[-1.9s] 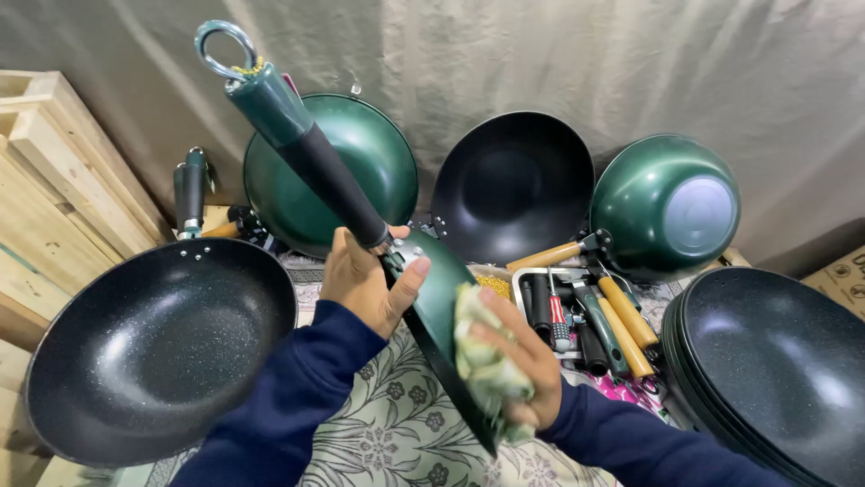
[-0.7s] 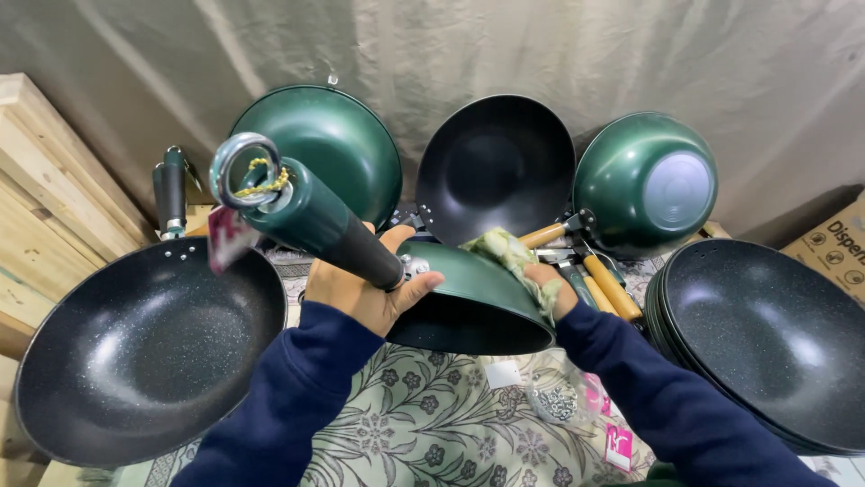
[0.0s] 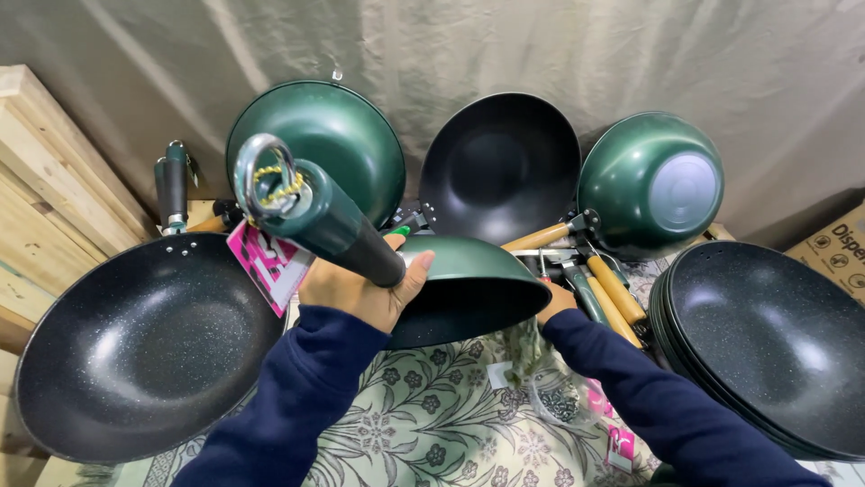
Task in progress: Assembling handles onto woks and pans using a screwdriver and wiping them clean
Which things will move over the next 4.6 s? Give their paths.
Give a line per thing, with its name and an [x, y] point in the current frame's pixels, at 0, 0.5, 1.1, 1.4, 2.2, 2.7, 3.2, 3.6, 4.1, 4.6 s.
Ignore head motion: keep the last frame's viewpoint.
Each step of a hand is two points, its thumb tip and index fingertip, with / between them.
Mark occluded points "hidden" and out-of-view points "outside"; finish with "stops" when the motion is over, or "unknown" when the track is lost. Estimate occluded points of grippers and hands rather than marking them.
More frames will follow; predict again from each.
green wok with grey-green handle and tag: [457, 288] [436, 284] [450, 288] [437, 281] [358, 211] [157, 264] [157, 314] [163, 329] [162, 325] [173, 319]
crumpled green cloth: [522, 349] [500, 352] stops
left hand: [423, 262]/[399, 247] [408, 250]/[376, 241] [429, 274]/[398, 254] [344, 257]/[345, 245] [236, 219]/[219, 224] [18, 282]/outside [27, 336]/[8, 342] [36, 353]/[13, 363] [56, 341]/[9, 358] [212, 251]/[204, 240]
right hand: [522, 295]/[530, 293] [500, 336]/[499, 328] [505, 310]/[519, 288] [511, 298]/[521, 291] [449, 276]/[463, 262] [299, 278]/[311, 260] [278, 301]/[284, 273] [273, 312]/[290, 280] [266, 316]/[293, 263] [361, 310]/[362, 256]

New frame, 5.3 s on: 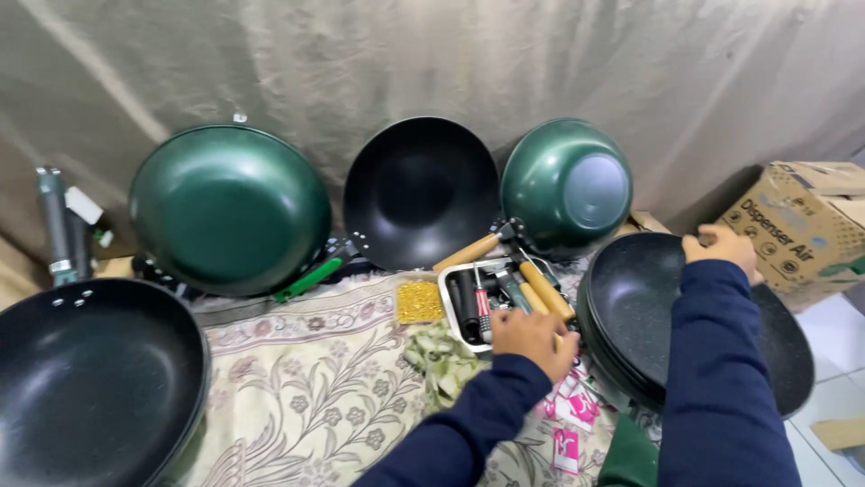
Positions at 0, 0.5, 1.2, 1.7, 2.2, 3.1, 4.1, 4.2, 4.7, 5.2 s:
speckled wok without a handle: [662, 311] [671, 313] [676, 310] [608, 221] [384, 304] [343, 379] [331, 399] [328, 399] [314, 398] [314, 398]
left hand: [571, 331]/[558, 337] [626, 336]/[602, 355] [609, 338]/[598, 353] [502, 280]/[485, 297] [260, 305]/[245, 316] [220, 357]/[228, 354] [305, 333]/[288, 295] [313, 327]/[296, 292] [416, 294]/[406, 283] [482, 331]/[474, 302]
right hand: [689, 239]/[698, 231] [763, 307]/[783, 313] [820, 298]/[835, 299] [734, 198]/[746, 192] [494, 281]/[508, 283] [432, 382]/[451, 388] [433, 363]/[441, 355] [439, 354]/[444, 347] [489, 291]/[483, 283] [480, 293]/[482, 291]

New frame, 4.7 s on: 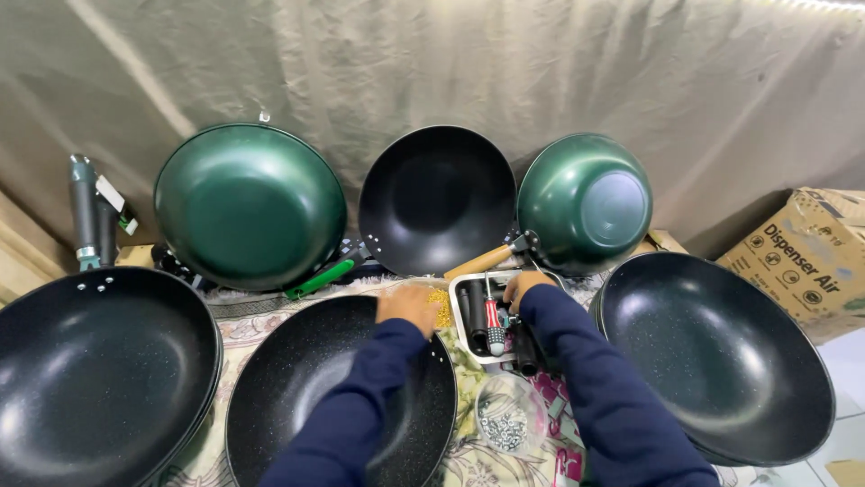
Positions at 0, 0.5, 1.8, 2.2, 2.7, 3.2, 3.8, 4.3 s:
speckled wok without a handle: [338, 395] [338, 395] [338, 395] [338, 395] [342, 401] [349, 391] [368, 369] [350, 365]
metal handle bracket: hidden hidden [449, 288] [419, 295] [451, 290] [430, 293] [403, 254] [384, 263]
left hand: [440, 303]/[431, 292] [502, 345]/[495, 316] [442, 307]/[435, 287] [410, 309]/[398, 285] [475, 390]/[426, 349] [457, 405]/[449, 359] [363, 375]/[379, 354] [363, 369]/[350, 375]
right hand: [511, 306]/[505, 298] [501, 307]/[503, 305] [457, 288]/[457, 273] [419, 310]/[421, 298] [450, 299]/[448, 294] [430, 298]/[427, 293] [401, 255]/[399, 255] [388, 267]/[381, 262]

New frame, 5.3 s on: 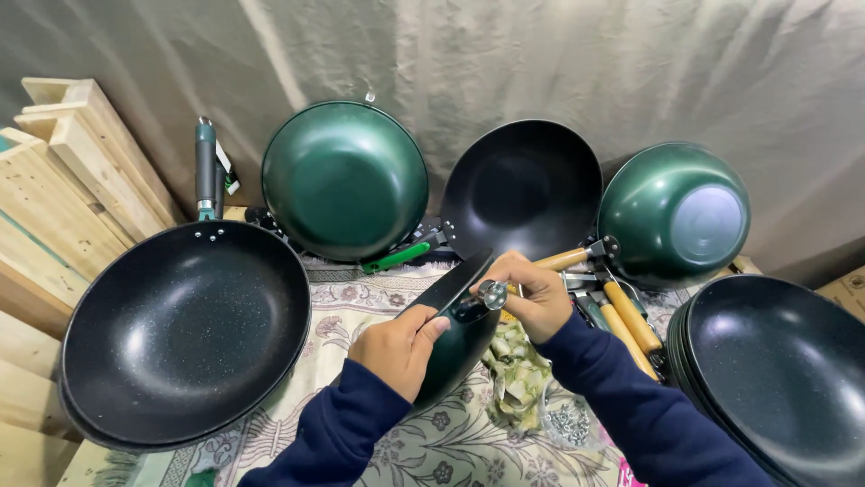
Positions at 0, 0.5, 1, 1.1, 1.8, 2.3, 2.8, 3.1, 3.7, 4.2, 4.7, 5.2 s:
metal handle bracket: [482, 299] [474, 305] [463, 308] [461, 307] stops
left hand: [440, 320]/[434, 323] [439, 323]/[431, 328] [434, 322]/[429, 332] [435, 323]/[427, 332] [434, 321]/[423, 331] [429, 319]/[417, 336] [437, 322]/[422, 334] [431, 329]/[422, 335] [429, 325]/[426, 325] stops
right hand: [482, 289]/[477, 290] [468, 296]/[463, 295] [456, 300]/[457, 301] [453, 301]/[457, 303] [450, 300]/[451, 303] [449, 298]/[450, 309] [454, 297]/[453, 311] stops

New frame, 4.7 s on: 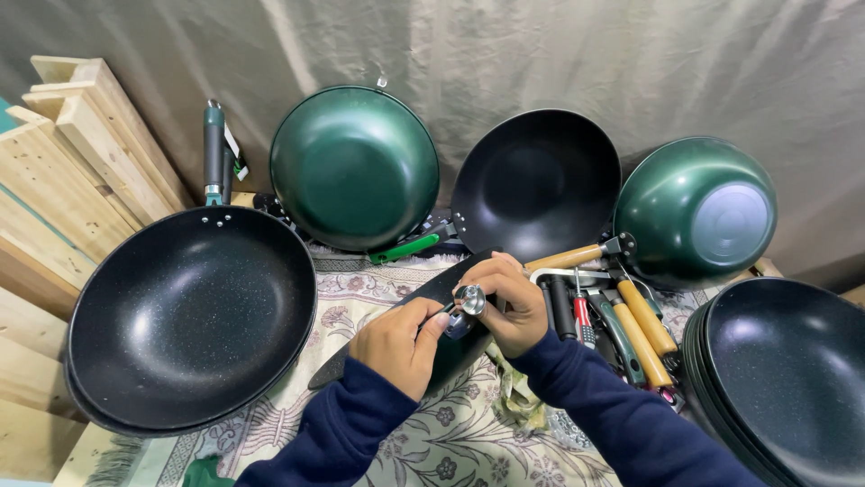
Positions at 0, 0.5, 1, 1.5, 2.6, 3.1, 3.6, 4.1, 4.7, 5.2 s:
left hand: [441, 316]/[437, 316] [441, 315]/[438, 320] [450, 324]/[437, 323] [450, 323]/[433, 329] [451, 329]/[435, 330] [451, 327]/[436, 330] [452, 331]/[438, 328] [453, 331]/[439, 329] [444, 328]/[440, 324] [444, 329]/[443, 326]
right hand: [468, 292]/[466, 307] [467, 292]/[465, 309] [467, 295]/[463, 308] [465, 299]/[457, 297] [471, 333]/[473, 299] [469, 337]/[473, 303] [469, 339]/[480, 306] stops

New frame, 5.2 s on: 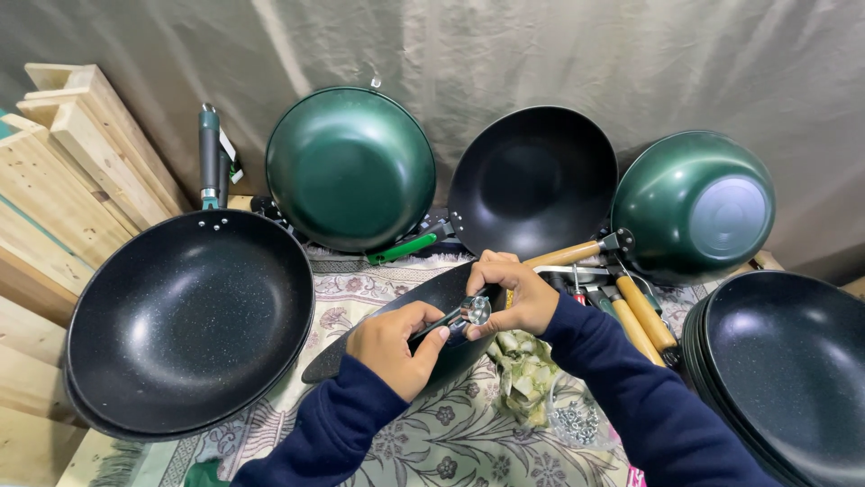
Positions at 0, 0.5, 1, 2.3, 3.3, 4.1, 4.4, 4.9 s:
speckled wok without a handle: [422, 325] [410, 322] [403, 317] [420, 305] [415, 298] [401, 300] [396, 301] [376, 314]
metal handle bracket: [473, 313] [471, 323] [458, 312] [428, 289] [443, 291] [429, 300] [436, 312] [443, 327]
left hand: [442, 330]/[440, 326] [454, 341]/[443, 345] [444, 331]/[424, 338] [420, 307]/[405, 319] [431, 311]/[412, 323] [422, 316]/[401, 327] [427, 328]/[408, 334] [431, 340]/[411, 346]
right hand: [467, 338]/[482, 309] [464, 342]/[475, 314] [470, 337]/[462, 271] [564, 401]/[562, 392] [566, 395]/[561, 391] [583, 408]/[573, 402] [527, 332]/[522, 325] [413, 302]/[405, 299]

